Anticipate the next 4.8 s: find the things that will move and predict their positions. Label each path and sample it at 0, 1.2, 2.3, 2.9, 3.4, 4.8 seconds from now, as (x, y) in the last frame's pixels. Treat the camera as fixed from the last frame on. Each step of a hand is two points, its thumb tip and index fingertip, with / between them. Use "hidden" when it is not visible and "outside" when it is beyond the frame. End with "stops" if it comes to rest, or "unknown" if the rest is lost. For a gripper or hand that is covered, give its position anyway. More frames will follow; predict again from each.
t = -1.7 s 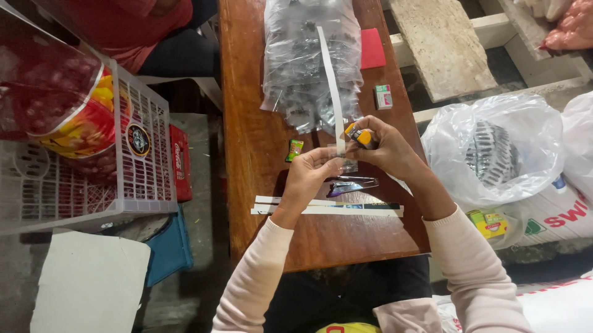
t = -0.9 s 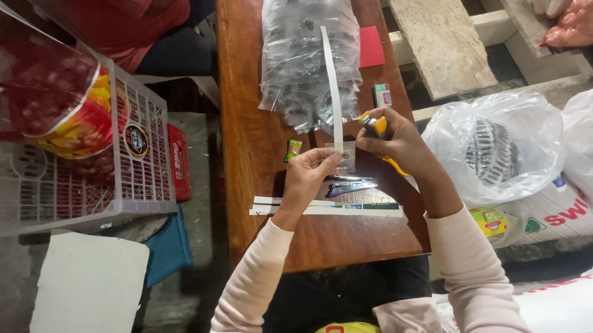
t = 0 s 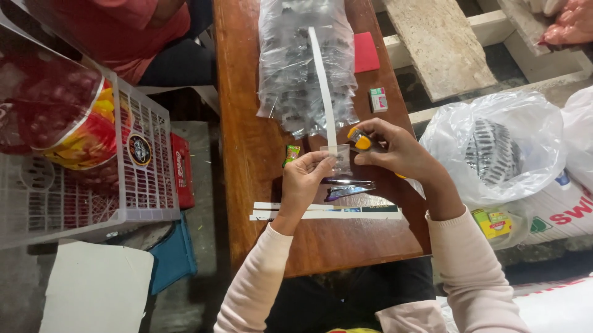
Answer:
yellow and black stapler: (363, 140) (364, 144) (351, 156) (353, 155) (372, 132) (370, 132)
purple and chrome stapler: (348, 189) (348, 189) (348, 189) (348, 189) (348, 189) (364, 149)
long white cardboard strip: (325, 90) (327, 80) (385, 70) (358, 67) (289, 82) (335, 86)
small clear sachet with dark contents: (338, 160) (338, 159) (333, 164) (334, 162) (314, 148) (341, 163)
left hand: (334, 159)/(333, 154) (334, 159)/(335, 153) (333, 162)/(335, 154) (332, 160)/(335, 151) (310, 147)/(310, 142) (338, 163)/(339, 156)
right hand: (355, 160)/(353, 133) (349, 166)/(348, 132) (333, 174)/(336, 151) (337, 167)/(343, 148) (370, 145)/(369, 121) (355, 166)/(352, 138)

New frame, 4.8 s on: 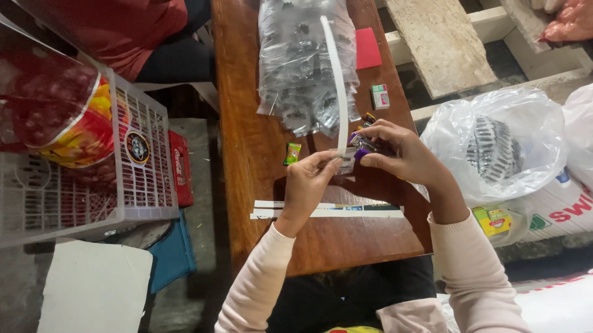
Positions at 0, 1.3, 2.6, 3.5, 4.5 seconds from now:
purple and chrome stapler: (369, 147) (360, 159) (336, 183) (351, 191) (351, 191)
long white cardboard strip: (339, 83) (411, 74) (225, 72) (185, 87) (227, 92)
small clear sachet with dark contents: (345, 162) (341, 166) (277, 129) (248, 139) (270, 138)
left hand: (342, 162)/(343, 154) (341, 164)/(343, 157) (272, 132)/(267, 123) (228, 131)/(234, 134) (257, 130)/(259, 135)
right hand: (360, 165)/(356, 137) (344, 176)/(342, 152) (334, 207)/(336, 172) (293, 127)/(296, 123) (323, 149)/(325, 138)

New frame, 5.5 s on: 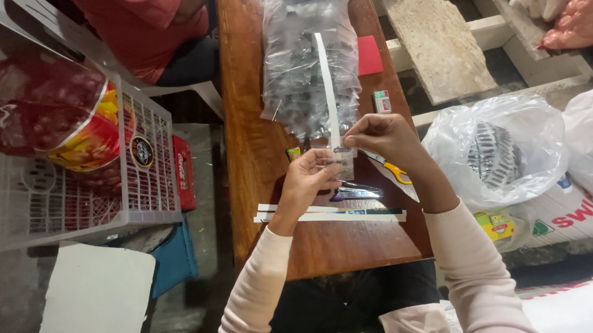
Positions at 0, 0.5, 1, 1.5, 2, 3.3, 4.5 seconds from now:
purple and chrome stapler: (357, 192) (357, 192) (357, 192) (357, 192) (357, 192) (362, 134) (357, 160)
long white cardboard strip: (330, 93) (332, 94) (331, 96) (326, 96) (323, 95) (307, 80) (391, 69)
small clear sachet with dark contents: (342, 168) (344, 173) (340, 174) (339, 176) (339, 173) (325, 167) (335, 176)
small clear sachet with dark contents: (341, 151) (341, 155) (338, 161) (338, 162) (339, 158) (325, 154) (334, 166)
left hand: (339, 167)/(334, 155) (341, 169)/(337, 157) (330, 157)/(335, 154) (336, 161)/(333, 158) (337, 157)/(334, 154) (323, 154)/(319, 150) (340, 164)/(338, 157)
right hand: (344, 143)/(345, 137) (338, 145)/(341, 139) (336, 149)/(338, 141) (333, 152)/(336, 144) (349, 131)/(345, 137) (361, 154)/(354, 129) (337, 176)/(346, 157)

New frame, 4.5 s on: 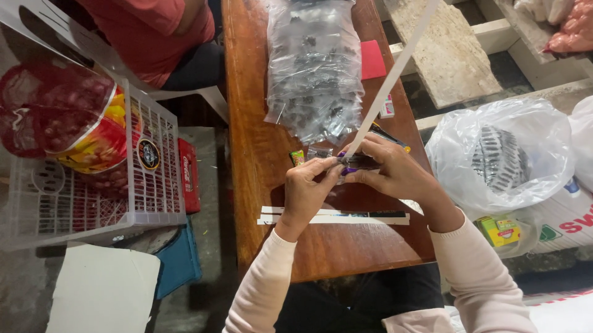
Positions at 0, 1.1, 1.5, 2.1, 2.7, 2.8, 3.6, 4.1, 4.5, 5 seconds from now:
purple and chrome stapler: (359, 164) (356, 161) (341, 185) (358, 194) stops
long white cardboard strip: (394, 74) (364, 78) (254, 65) (138, 108) (158, 96) (168, 91) (277, 81) (279, 77) (312, 87) (338, 92)
small clear sachet with dark contents: (338, 179) (336, 179) (302, 153) (237, 146) (253, 147) (261, 147) (320, 162) (321, 163) (332, 173) (343, 184)
small clear sachet with dark contents: (337, 170) (335, 170) (297, 142) (223, 139) (240, 139) (248, 138) (314, 149) (314, 150) (330, 160) (344, 174)
small clear sachet with dark contents: hidden hidden hidden hidden hidden (296, 131) (343, 140) (346, 136) (359, 126) (347, 159)
left hand: (343, 168)/(342, 161) (334, 164)/(333, 155) (291, 144)/(291, 142) (213, 141)/(212, 137) (230, 143)/(230, 140) (238, 141)/(238, 138) (309, 148)/(306, 145) (313, 150)/(310, 146) (328, 160)/(324, 155) (338, 167)/(336, 165)
right hand: (340, 179)/(349, 161) (340, 176)/(345, 153) (341, 205)/(344, 175) (269, 130)/(272, 125) (275, 128)/(275, 123) (299, 127)/(294, 122) (355, 131)/(351, 130) (354, 131)/(354, 128) (372, 119)/(371, 116) (348, 151)/(351, 144)

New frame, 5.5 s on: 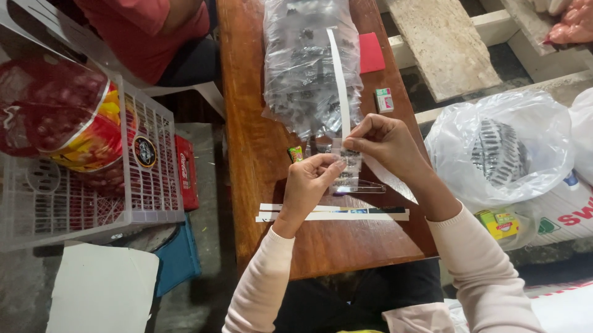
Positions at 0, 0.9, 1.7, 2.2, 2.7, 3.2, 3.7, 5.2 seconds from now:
purple and chrome stapler: (359, 188) (359, 188) (359, 188) (359, 188) (359, 188) (359, 154) (367, 144) (361, 157)
long white cardboard strip: (342, 89) (333, 89) (321, 92) (307, 81) (301, 80) (314, 83) (330, 78) (394, 85)
small clear sachet with dark contents: (347, 180) (339, 182) (335, 182) (332, 177) (326, 175) (331, 180) (337, 179) (343, 181)
small clear sachet with dark contents: (347, 170) (340, 173) (336, 174) (330, 168) (326, 166) (331, 171) (339, 171) (343, 174)
small clear sachet with dark contents: (346, 154) (338, 161) (335, 159) (328, 153) (326, 150) (331, 154) (340, 156) (339, 163)
left hand: (341, 166)/(342, 162) (338, 162)/(335, 157) (332, 156)/(331, 151) (327, 151)/(324, 146) (324, 149)/(320, 146) (330, 153)/(327, 149) (338, 161)/(336, 155) (341, 164)/(343, 159)
right hand: (342, 147)/(348, 139) (333, 152)/(340, 147) (337, 153)/(334, 136) (334, 156)/(332, 129) (347, 180)/(350, 157) (362, 169)/(355, 148) (357, 165)/(353, 133) (343, 175)/(349, 160)

